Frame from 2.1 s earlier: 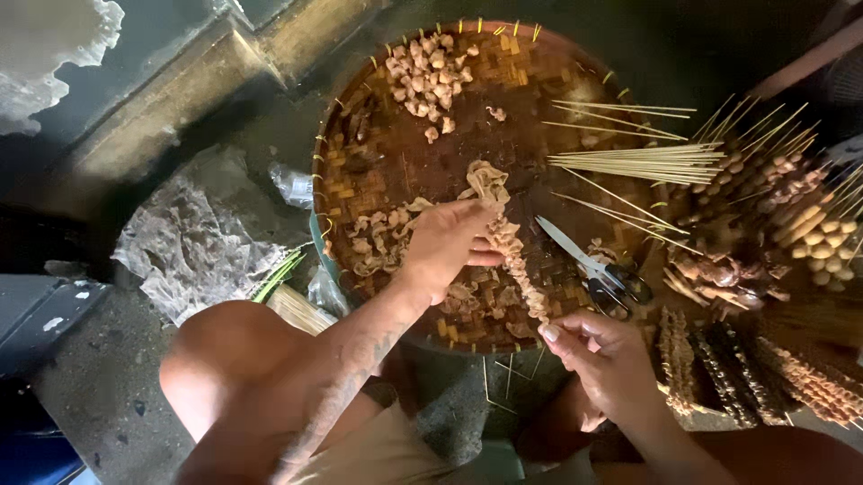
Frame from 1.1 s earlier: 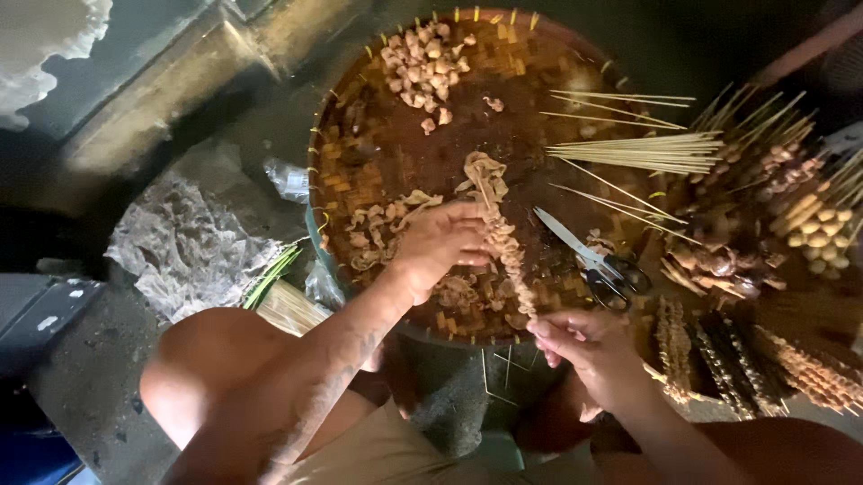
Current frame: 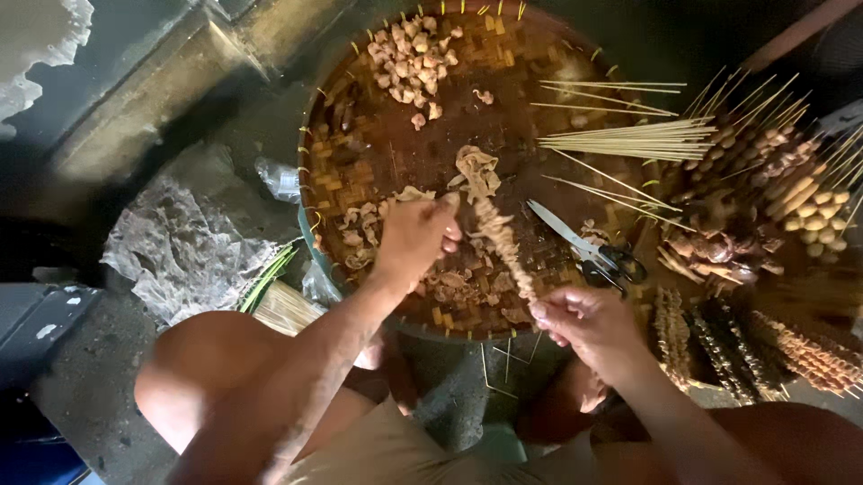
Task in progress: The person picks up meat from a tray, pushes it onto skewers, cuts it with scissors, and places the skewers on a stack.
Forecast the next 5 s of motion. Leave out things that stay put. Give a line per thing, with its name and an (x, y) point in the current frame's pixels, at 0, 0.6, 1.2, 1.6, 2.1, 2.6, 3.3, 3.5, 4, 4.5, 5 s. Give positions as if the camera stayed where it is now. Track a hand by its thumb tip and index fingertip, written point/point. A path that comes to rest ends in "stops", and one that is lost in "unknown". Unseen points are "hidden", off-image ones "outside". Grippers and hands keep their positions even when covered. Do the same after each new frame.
bamboo skewer threaded with pale meat: (503, 242) (537, 239) (543, 238) (544, 236) (518, 261) (516, 256) (543, 242) (544, 241) (547, 240) (554, 235) (563, 232)
left hand: (455, 201)/(461, 227) (461, 252)/(470, 250) (496, 304)/(489, 302) (493, 309)/(512, 299) (503, 231)/(504, 224) (503, 226)/(504, 211) (478, 255)/(484, 263) (460, 283)/(464, 284) (458, 248)/(463, 247) (514, 303)/(521, 297) (504, 315)/(513, 310)
right hand: (541, 320)/(539, 317) (568, 312)/(568, 313) (573, 311)/(575, 316) (576, 313)/(574, 319) (555, 324)/(552, 325) (554, 327)/(546, 328) (573, 312)/(569, 320) (575, 315)/(571, 322) (579, 313)/(575, 319) (585, 306)/(580, 314) (593, 307)/(588, 312)

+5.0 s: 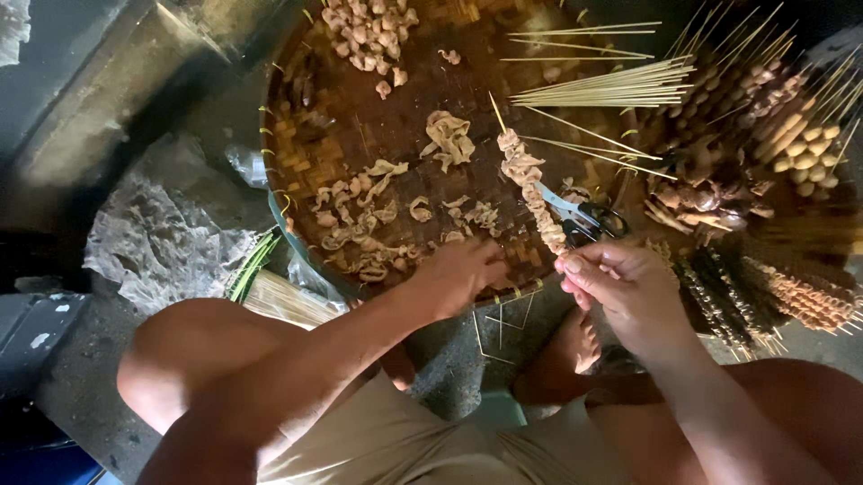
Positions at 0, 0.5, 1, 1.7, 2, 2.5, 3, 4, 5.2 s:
bamboo skewer threaded with pale meat: (531, 190) (529, 196) (523, 202) (508, 214) (503, 219) (499, 222) (483, 233) stops
pale folded meat piece: (502, 283) (498, 275) (502, 266) (410, 152) (420, 173) (412, 158) (398, 152) (404, 154) (410, 163)
left hand: (486, 282)/(496, 276) (491, 276)/(488, 277) (491, 265)/(495, 266) (400, 162)/(405, 167) (415, 168)/(420, 153) (422, 162)/(421, 141) (408, 149)/(394, 116) (416, 152)/(400, 114) (411, 160)/(415, 135)
right hand: (566, 264)/(562, 270) (563, 265)/(560, 273) (557, 265)/(556, 272) (550, 285)/(547, 286) (549, 287)/(546, 286) (548, 288)/(546, 296) (541, 300)/(536, 305) (541, 304)/(542, 306) (549, 296)/(543, 300)

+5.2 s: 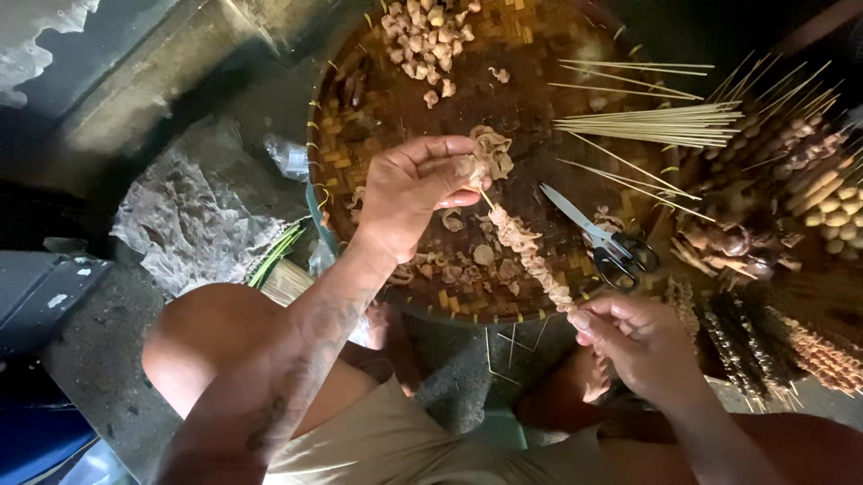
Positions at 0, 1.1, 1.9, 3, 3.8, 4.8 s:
pale folded meat piece: (473, 172) (472, 176) (470, 180) (474, 188) (492, 208) (504, 199)
left hand: (468, 170)/(473, 146) (456, 159)/(462, 142) (457, 159)/(454, 143) (460, 171)/(455, 146) (490, 194)/(477, 165) (493, 211)/(499, 196)
right hand: (581, 321)/(573, 324) (575, 318)/(572, 326) (573, 321)/(571, 329) (571, 318)/(568, 325) (563, 318)/(559, 329) (562, 321)/(561, 326)

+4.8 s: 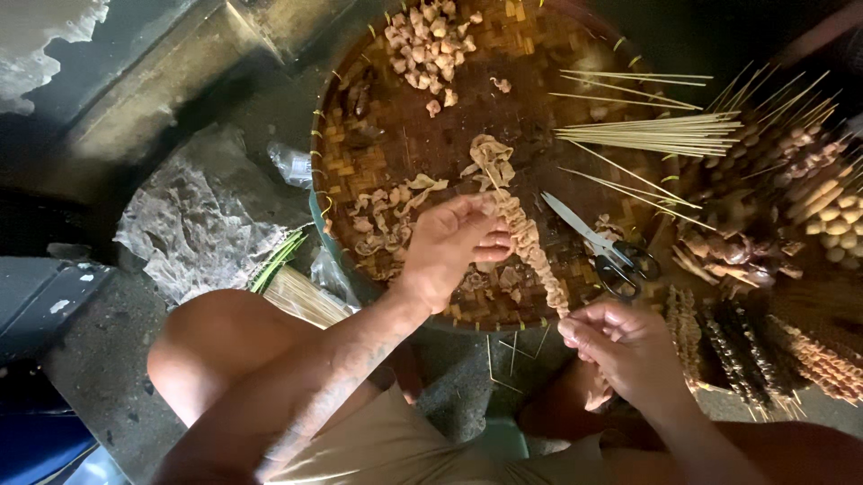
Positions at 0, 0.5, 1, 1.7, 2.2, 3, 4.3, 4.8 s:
bamboo skewer threaded with pale meat: (531, 252) (523, 260) (524, 263) (523, 266) (525, 264) (532, 266) (560, 243) (589, 234)
pale folded meat piece: (507, 207) (496, 216) (500, 225) (498, 222) (504, 219) (509, 227) (540, 191) (569, 181)
left hand: (496, 219)/(502, 205) (504, 245)/(501, 225) (491, 216)/(500, 214) (501, 239)/(501, 228) (505, 228)/(507, 215) (506, 221)/(515, 208) (500, 204)/(496, 181) (465, 198)/(479, 188)
right hand: (564, 329)/(564, 334) (559, 335)/(558, 337) (562, 338)/(559, 340) (560, 339)/(558, 341) (569, 337)/(558, 336) (570, 338)/(563, 347) (595, 327)/(592, 321) (616, 318)/(613, 317)

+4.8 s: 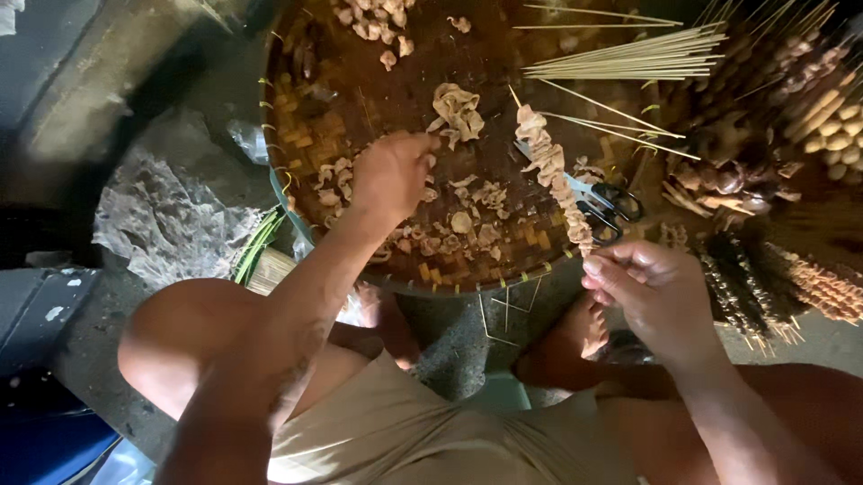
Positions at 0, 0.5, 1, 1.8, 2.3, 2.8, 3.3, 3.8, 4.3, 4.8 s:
bamboo skewer threaded with pale meat: (556, 179) (540, 182) (543, 189) (516, 206) stops
pale folded meat piece: (529, 123) (510, 128) (510, 132) (477, 158) stops
pale thin meat strip: (462, 185) (462, 165) (462, 141) (441, 117) (448, 118) (453, 126) (446, 118) (444, 116) (443, 115) (443, 123)
left hand: (426, 155)/(440, 143) (446, 196)/(458, 178) (458, 141)/(463, 133) (433, 109)/(426, 91) (441, 118)/(431, 99) (430, 114)/(434, 100) (426, 108)/(414, 85) (433, 116)/(419, 88) (438, 121)/(425, 86) (438, 118)/(440, 96)
right hand: (589, 265)/(587, 264) (579, 263)/(578, 266) (582, 270)/(580, 272) (570, 283)/(568, 281) (571, 280)/(569, 281) (566, 285)/(564, 283) stops

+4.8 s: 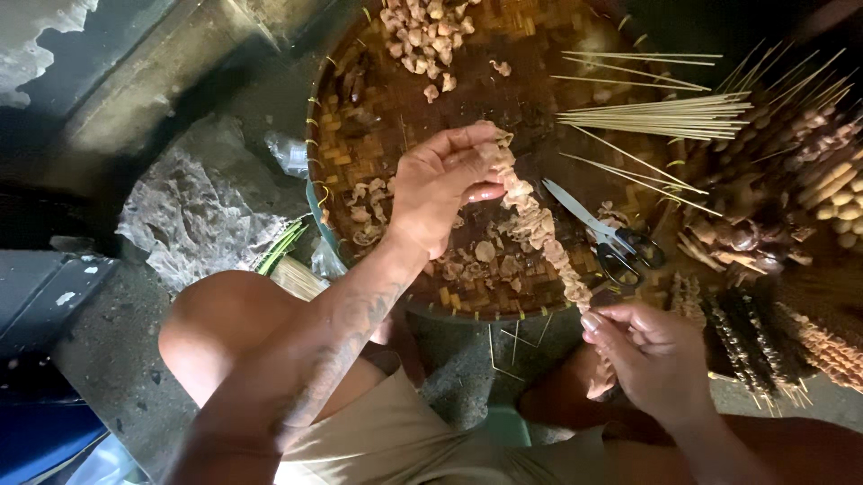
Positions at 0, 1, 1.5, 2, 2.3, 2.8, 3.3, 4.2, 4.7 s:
bamboo skewer threaded with pale meat: (545, 240) (544, 240) (547, 240) (545, 236) (545, 235) (545, 241) (540, 243) (555, 216) (643, 245)
pale folded meat piece: (516, 194) (513, 195) (516, 196) (518, 192) (518, 191) (516, 195) (510, 200) (537, 174) (633, 202)
pale thin meat strip: (498, 160) (496, 163) (498, 165) (500, 159) (498, 157) (502, 169) (496, 174) (522, 150) (629, 177)
left hand: (492, 155)/(494, 135) (485, 154)/(482, 133) (492, 159)/(488, 141) (484, 150)/(489, 131) (477, 152)/(485, 127) (507, 178)/(496, 146) (500, 175)/(488, 145) (588, 293)/(589, 273) (649, 322)/(635, 278)
right hand: (590, 323)/(589, 320) (595, 320)/(589, 320) (595, 319)/(593, 313) (595, 318)/(591, 316) (595, 321)/(589, 319) (592, 319)/(586, 321) (590, 322)/(583, 320) (589, 308)/(588, 325) (663, 338)/(655, 342)

